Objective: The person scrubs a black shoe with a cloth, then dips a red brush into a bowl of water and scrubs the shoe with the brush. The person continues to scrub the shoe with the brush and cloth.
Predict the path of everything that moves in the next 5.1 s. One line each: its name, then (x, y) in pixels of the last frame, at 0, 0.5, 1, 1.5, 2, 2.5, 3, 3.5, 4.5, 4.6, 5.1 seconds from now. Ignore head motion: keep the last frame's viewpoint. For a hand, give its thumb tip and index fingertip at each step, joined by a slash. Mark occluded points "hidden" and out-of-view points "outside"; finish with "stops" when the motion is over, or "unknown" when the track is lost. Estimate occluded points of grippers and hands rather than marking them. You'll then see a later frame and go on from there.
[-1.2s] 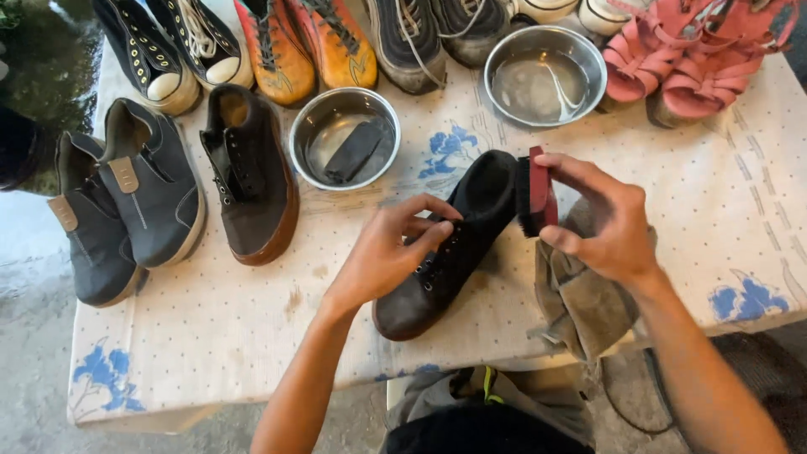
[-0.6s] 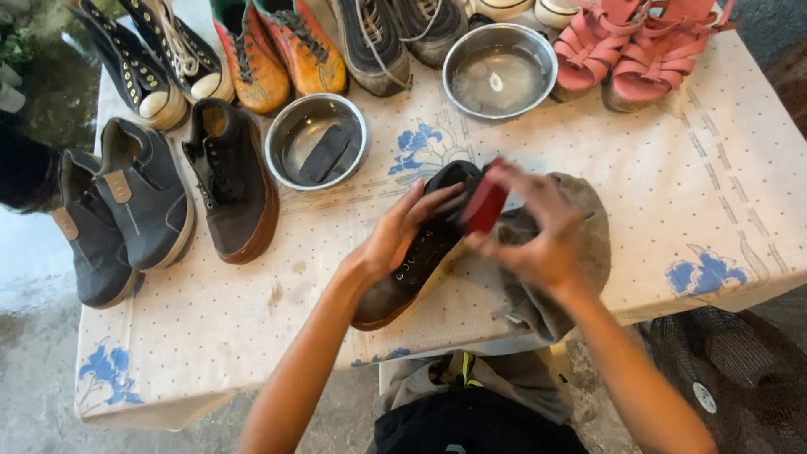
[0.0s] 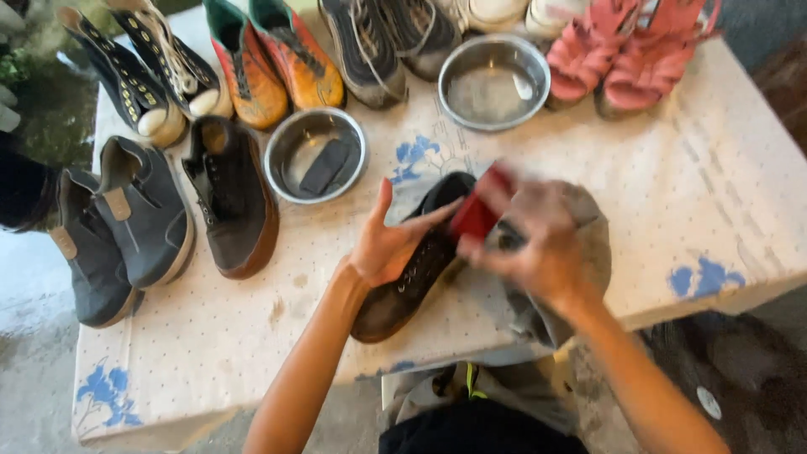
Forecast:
red shoe brush with black bristles: (482, 207) (496, 185) (496, 173) (492, 193) (476, 204) (475, 180) (487, 169) (491, 193) (482, 190) (474, 176) (462, 152)
left hand: (378, 178)/(468, 199) (374, 183)/(461, 193) (399, 192)/(467, 200) (447, 250)/(463, 191) (451, 251)/(453, 183) (454, 254)/(454, 176) (449, 251)/(447, 171) (448, 253)/(447, 175) (445, 256)/(448, 199) (447, 255)/(448, 190) (452, 253)/(447, 188)
right hand: (463, 235)/(485, 173) (472, 237)/(491, 173) (476, 228)/(491, 163) (474, 247)/(482, 184) (463, 240)/(467, 182) (474, 216)/(462, 154) (484, 208)/(474, 150) (514, 223)/(460, 178) (508, 227)/(447, 183) (497, 222)/(444, 171) (457, 193)/(455, 134)

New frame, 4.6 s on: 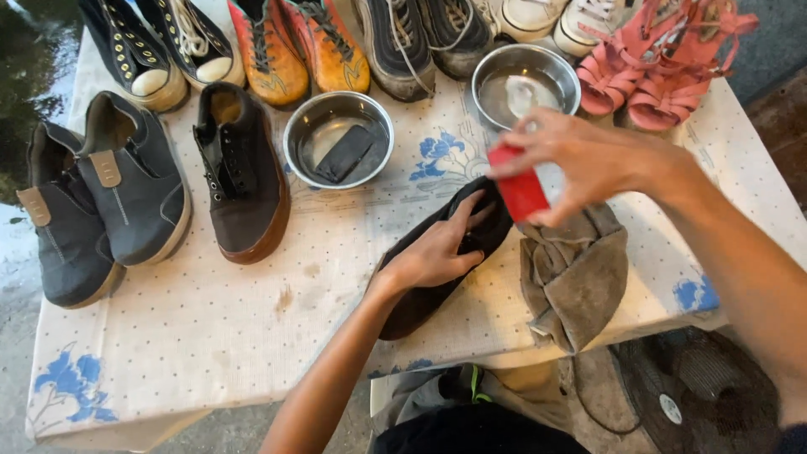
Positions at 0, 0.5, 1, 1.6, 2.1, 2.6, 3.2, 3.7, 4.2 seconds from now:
red shoe brush with black bristles: (517, 180) (507, 155) (527, 144) (514, 169) (522, 173) (521, 181) (527, 191) (589, 208) (529, 176)
black lace-up shoe with brown sole: (444, 259) (443, 262) (441, 260) (440, 258) (441, 258) (443, 257) (451, 253) (459, 250) (452, 257)
left hand: (478, 257)/(484, 192) (488, 255)/(483, 190) (484, 255)/(481, 191) (482, 257)/(481, 192) (500, 275)/(482, 185) (496, 210)/(486, 178) (447, 195)/(491, 176) (385, 223)/(476, 177) (401, 216)/(481, 176)
right hand: (537, 228)/(485, 172) (495, 195)/(503, 136) (504, 181)/(525, 124) (510, 198)/(517, 144) (516, 217)/(523, 151) (527, 222)/(517, 156) (548, 235)/(518, 159) (618, 288)/(590, 172) (547, 230)/(515, 129)

